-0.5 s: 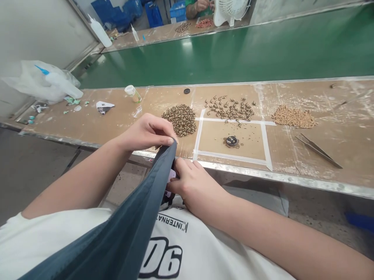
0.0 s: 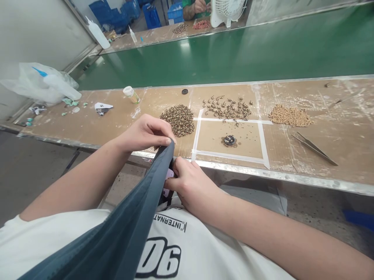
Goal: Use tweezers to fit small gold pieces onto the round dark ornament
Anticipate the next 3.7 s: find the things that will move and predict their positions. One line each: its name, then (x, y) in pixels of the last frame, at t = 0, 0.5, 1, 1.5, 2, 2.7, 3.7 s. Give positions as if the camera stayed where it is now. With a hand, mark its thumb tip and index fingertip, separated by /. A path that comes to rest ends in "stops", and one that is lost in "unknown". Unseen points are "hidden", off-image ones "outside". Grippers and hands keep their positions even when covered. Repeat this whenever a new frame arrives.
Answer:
metal tweezers: (316, 149) (316, 149) (316, 149) (316, 149) (316, 149) (299, 142) (298, 140)
left hand: (174, 144)/(173, 144) (173, 145)/(172, 145) (174, 145)/(172, 145) (187, 183)/(190, 182) (158, 127)/(158, 128) (159, 136)/(157, 138) (161, 123)/(159, 128)
right hand: (178, 183)/(162, 188) (175, 185)/(164, 191) (174, 181)/(155, 188) (238, 159)/(225, 154) (289, 145)/(294, 139) (295, 145)/(294, 141) (298, 143)/(301, 145)

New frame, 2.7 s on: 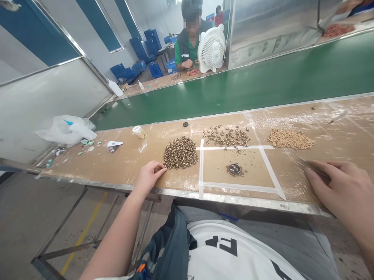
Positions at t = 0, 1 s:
left hand: (166, 169)/(164, 171) (168, 158)/(167, 162)
right hand: (308, 171)/(307, 165) (311, 168)/(316, 169)

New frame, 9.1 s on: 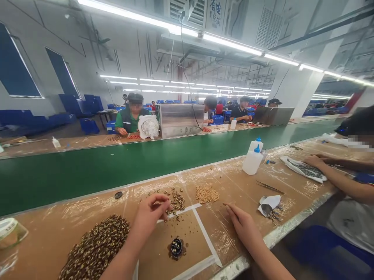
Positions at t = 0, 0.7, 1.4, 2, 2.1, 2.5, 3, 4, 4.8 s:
metal tweezers: (228, 207) (220, 208) (215, 210) (187, 209) (190, 207) stops
small gold and brown piece: hidden (178, 204) (178, 206) (178, 206) (177, 206) (179, 208) (180, 211) stops
left hand: (171, 203)/(168, 204) (177, 199)/(177, 204) (179, 201)/(179, 209) (180, 202)/(180, 211) (178, 201)/(178, 210) (179, 204)/(178, 217) (180, 208)/(178, 220) (181, 210)/(180, 214) (181, 210)/(181, 214)
right hand: (227, 208)/(222, 206) (220, 207)/(221, 212) (211, 208)/(210, 212) (190, 211)/(187, 211) (192, 209)/(189, 210) (190, 211)/(187, 213) (194, 213)/(189, 213) (195, 216)/(192, 213) (196, 213)/(192, 211)

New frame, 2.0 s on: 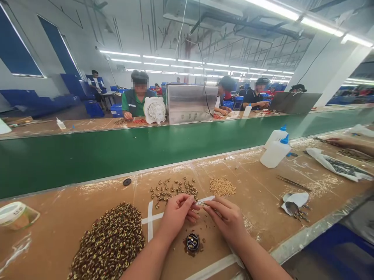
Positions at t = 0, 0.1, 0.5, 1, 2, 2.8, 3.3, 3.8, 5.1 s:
metal tweezers: (206, 205) (210, 203) (212, 205) (218, 209) (216, 210) (216, 207) (216, 205) (212, 208) (223, 237)
small gold and brown piece: (193, 199) (193, 198) (196, 202) (197, 205) (198, 209) (198, 207) (198, 205) (194, 199) (197, 197)
left hand: (197, 196)/(195, 204) (195, 194)/(193, 203) (197, 199)/(193, 211) (199, 203)/(193, 213) (199, 205)/(196, 208) (198, 204)/(197, 207) (196, 201)/(195, 204) (196, 196)/(188, 203) (196, 197)/(195, 197)
right hand: (208, 206)/(203, 205) (210, 204)/(206, 203) (209, 206)/(204, 207) (215, 210)/(208, 209) (217, 214)/(212, 210) (217, 210)/(212, 208) (217, 207)/(211, 207) (214, 207)/(217, 221) (222, 238)/(216, 240)

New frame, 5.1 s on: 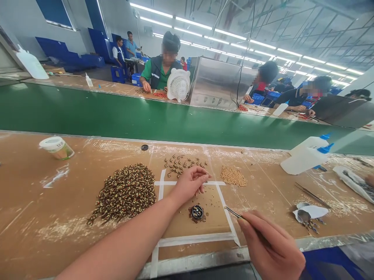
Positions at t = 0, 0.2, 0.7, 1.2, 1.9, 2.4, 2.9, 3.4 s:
metal tweezers: (236, 214) (221, 212) (228, 193) (233, 188) (225, 190) (219, 188) stops
small gold and brown piece: (209, 176) (208, 178) (211, 181) (213, 181) (212, 184) (211, 183) stops
left hand: (209, 175)/(206, 176) (211, 177)/(208, 176) (212, 182)/(211, 178) (215, 181)/(211, 183) (214, 184)/(212, 181) (210, 184)/(208, 181) (212, 185)/(206, 183) (208, 185)/(205, 184)
right hand: (230, 215)/(224, 215) (227, 216)/(221, 217) (228, 194)/(224, 198) (236, 189)/(232, 200) (226, 191)/(221, 196) (222, 191)/(217, 193) stops

